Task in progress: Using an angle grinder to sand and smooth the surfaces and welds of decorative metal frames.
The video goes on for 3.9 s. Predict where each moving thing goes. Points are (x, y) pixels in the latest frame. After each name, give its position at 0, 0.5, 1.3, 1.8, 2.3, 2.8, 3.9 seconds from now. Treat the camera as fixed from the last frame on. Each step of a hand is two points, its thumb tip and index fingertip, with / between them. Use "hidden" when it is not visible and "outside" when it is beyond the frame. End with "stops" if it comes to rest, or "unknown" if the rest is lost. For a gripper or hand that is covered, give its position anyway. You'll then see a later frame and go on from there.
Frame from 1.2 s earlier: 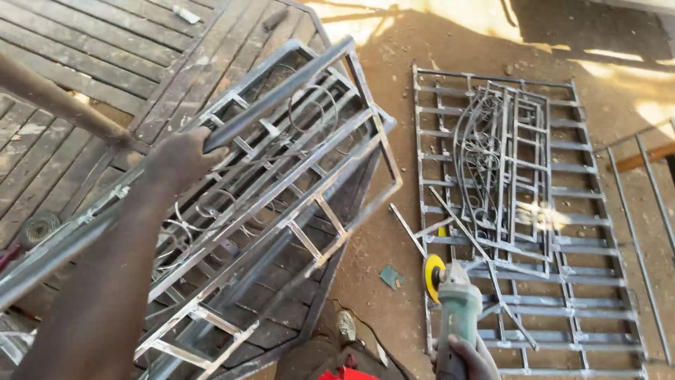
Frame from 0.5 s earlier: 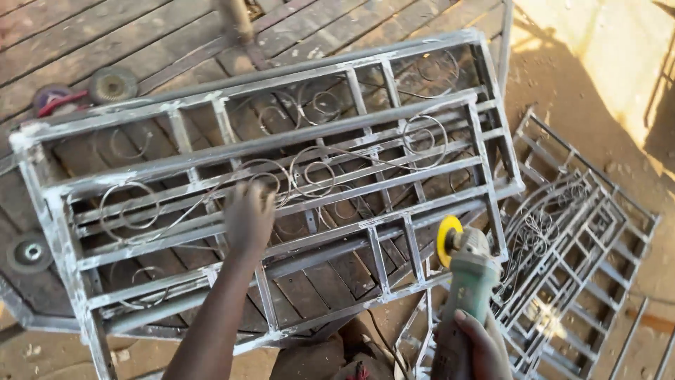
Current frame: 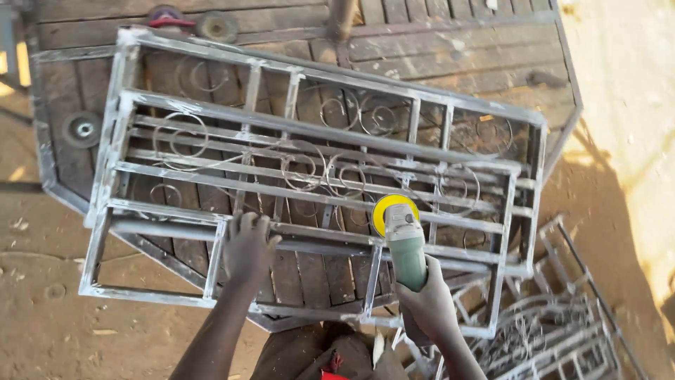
green angle grinder with yellow disc: (406, 251) (416, 197) (543, 200) (411, 157) (554, 201) (497, 186) (431, 188)
black power cord: (348, 338) (348, 338) (397, 318) (391, 314) (386, 310) (359, 307) (384, 307)
left hand: (279, 241)/(267, 224) (297, 254)/(279, 233) (323, 357)/(307, 365) unknown
right hand: (396, 285)/(413, 264) (420, 232)/(433, 203) (525, 211)/(529, 207) (405, 193)/(420, 170) (536, 215)/(550, 213) (482, 205)/(496, 198) (436, 217)/(451, 187)

